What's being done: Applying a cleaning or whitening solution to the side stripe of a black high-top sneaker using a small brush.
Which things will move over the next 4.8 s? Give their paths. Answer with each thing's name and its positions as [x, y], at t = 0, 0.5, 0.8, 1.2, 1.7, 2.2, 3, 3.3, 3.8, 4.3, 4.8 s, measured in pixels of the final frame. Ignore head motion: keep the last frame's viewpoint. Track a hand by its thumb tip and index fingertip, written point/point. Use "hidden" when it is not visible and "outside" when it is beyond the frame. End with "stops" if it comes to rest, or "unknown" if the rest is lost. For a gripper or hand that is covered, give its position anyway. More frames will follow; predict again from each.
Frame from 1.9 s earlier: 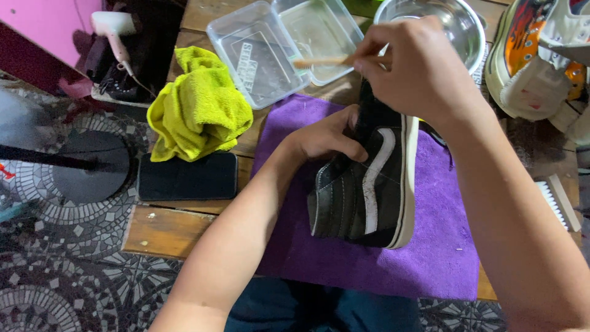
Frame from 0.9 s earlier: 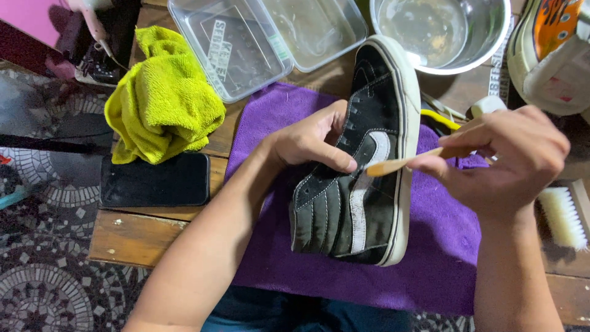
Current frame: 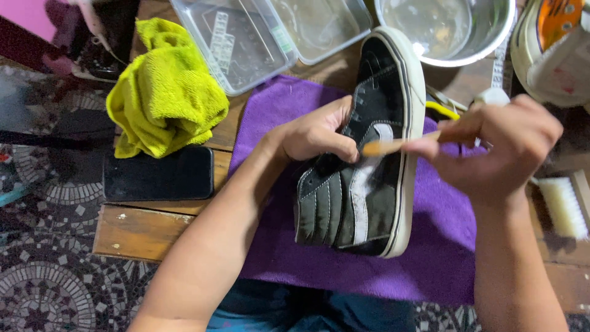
bamboo toothbrush: [420, 142] [410, 174] [406, 179] [409, 162] [429, 144] [443, 125] [434, 129] [436, 129] [431, 133] [439, 138] [444, 130]
left hand: [356, 160]/[366, 138] [354, 159]/[367, 141] [354, 157]/[368, 133] [350, 155]/[360, 137] [376, 141]/[355, 143] [367, 127]/[338, 123] [387, 115]/[347, 136] [386, 113]/[352, 141] [385, 109]/[354, 139] [389, 116]/[351, 141] [396, 116]/[353, 135]
right hand: [402, 147]/[440, 136] [392, 182]/[430, 169] [388, 179]/[427, 165] [379, 169]/[426, 158] [401, 167]/[447, 137] [402, 142]/[460, 120] [393, 135]/[460, 136] [398, 132]/[454, 135] [387, 140]/[442, 140] [398, 148]/[459, 141] [403, 138]/[470, 140]

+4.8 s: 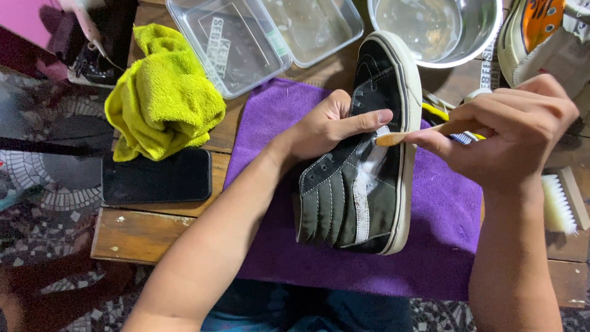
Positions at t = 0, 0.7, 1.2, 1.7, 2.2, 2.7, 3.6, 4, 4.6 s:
bamboo toothbrush: [435, 131] [404, 176] [435, 136] [427, 134] [418, 148] [419, 144] [409, 160] [419, 123] [410, 151]
left hand: [389, 118]/[348, 136] [391, 124]/[352, 135] [390, 124]/[355, 145] [391, 119]/[350, 135] [383, 119]/[346, 139] [389, 112]/[347, 136] [389, 107]/[351, 126] [394, 114]/[354, 138] [387, 111]/[339, 128]
right hand: [396, 139]/[459, 140] [363, 192]/[424, 180] [395, 143]/[455, 139] [386, 141]/[444, 138] [380, 163]/[430, 147] [378, 157]/[438, 150] [368, 178]/[436, 162] [390, 123]/[449, 133] [369, 163]/[428, 153]

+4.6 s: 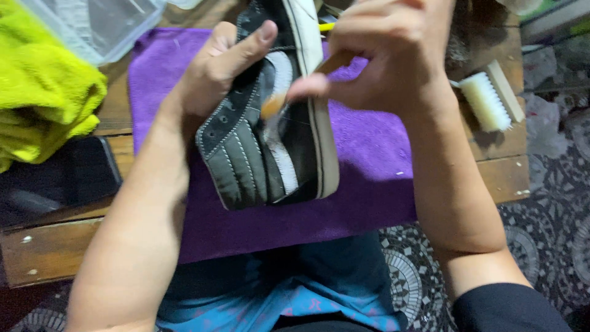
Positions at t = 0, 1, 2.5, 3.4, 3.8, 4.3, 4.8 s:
bamboo toothbrush: [318, 74] [324, 69] [332, 41] [347, 35] [339, 63] [340, 59] [332, 60]
left hand: [276, 30]/[231, 66] [274, 31]/[253, 76] [272, 25]/[232, 62] [277, 30]/[239, 73] [275, 32]/[237, 73] [276, 28]/[253, 77] [277, 35]/[239, 74]
right hand: [278, 100]/[339, 71] [285, 93]/[337, 61] [295, 58]/[351, 43] [306, 44]/[364, 41] [303, 89]/[348, 67] [305, 82]/[350, 69] [291, 75]/[350, 61]

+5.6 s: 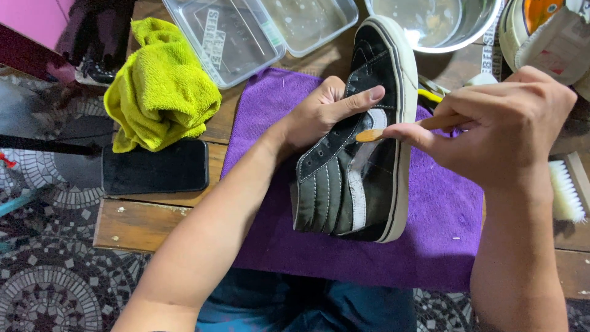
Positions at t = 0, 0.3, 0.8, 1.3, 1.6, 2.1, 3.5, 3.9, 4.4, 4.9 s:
black high-top sneaker with white stripe: [367, 141] [366, 142] [365, 141] [364, 143] [365, 143] [369, 143] [367, 144] [364, 144] [357, 146] [356, 151]
bamboo toothbrush: [420, 125] [412, 140] [419, 128] [401, 153] [409, 144] [422, 130] [433, 115] [465, 65] outside [286, 28]
left hand: [381, 97]/[344, 121] [381, 97]/[342, 122] [381, 99]/[337, 121] [381, 99]/[340, 120] [382, 100]/[341, 120] [384, 101]/[342, 120] [384, 100]/[336, 115] [384, 109]/[332, 118] [375, 136]/[367, 139] [367, 151]/[368, 142]
right hand: [378, 125]/[438, 130] [370, 148]/[421, 138] [375, 136]/[438, 133] [353, 172]/[414, 158] [369, 163]/[422, 142] [378, 144]/[430, 126] [408, 119]/[449, 125] [463, 66]/[456, 71] outside [293, 24]/[292, 16]

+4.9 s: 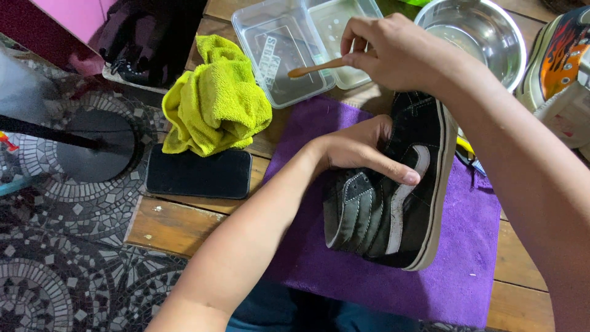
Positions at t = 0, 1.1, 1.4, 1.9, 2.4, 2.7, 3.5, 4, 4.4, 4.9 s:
black high-top sneaker with white stripe: [401, 180] [399, 181] [400, 180] [399, 181] [399, 181] [401, 185] [422, 204] [406, 222] [406, 222] [400, 223]
bamboo toothbrush: [339, 63] [331, 70] [332, 72] [364, 71] [392, 81] [518, 144] [506, 245] [508, 247] [474, 246] [493, 290]
left hand: [415, 181]/[411, 173] [415, 181]/[413, 176] [415, 180]/[415, 176] [416, 183]/[412, 178] [412, 181]/[406, 178] [411, 159]/[395, 170] [393, 236]/[406, 213] [372, 260]/[380, 228] [375, 259]/[387, 228] [367, 249]/[369, 219]
right hand: [347, 61]/[347, 54] [339, 73]/[342, 69] [339, 74]/[343, 70] [376, 72]/[385, 67] [407, 86]/[410, 81] [513, 146]/[524, 148] [506, 247]/[493, 252] [507, 245]/[493, 249] [478, 246]/[480, 246] [470, 280]/[482, 257]

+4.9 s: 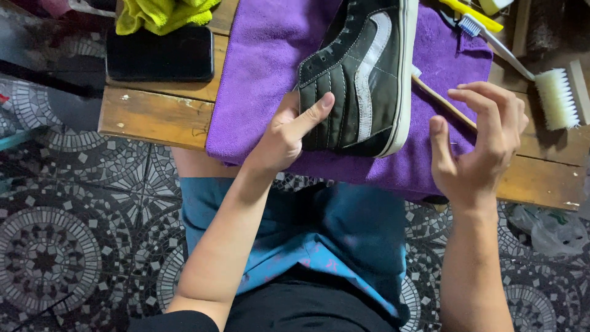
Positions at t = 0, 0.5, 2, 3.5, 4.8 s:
black high-top sneaker with white stripe: [364, 69] [364, 68] [365, 63] [363, 63] [374, 61]
bamboo toothbrush: [450, 107] [450, 107] [450, 107] [476, 83] [408, 94]
left hand: [329, 98]/[336, 79] [329, 96]/[341, 73] [328, 95]/[343, 77] [320, 105]/[325, 97] [326, 100]/[323, 105]
right hand: [435, 115]/[451, 96] [368, 190]/[342, 141] [368, 114]/[379, 118] [486, 88]/[483, 84] [403, 85]/[418, 100]

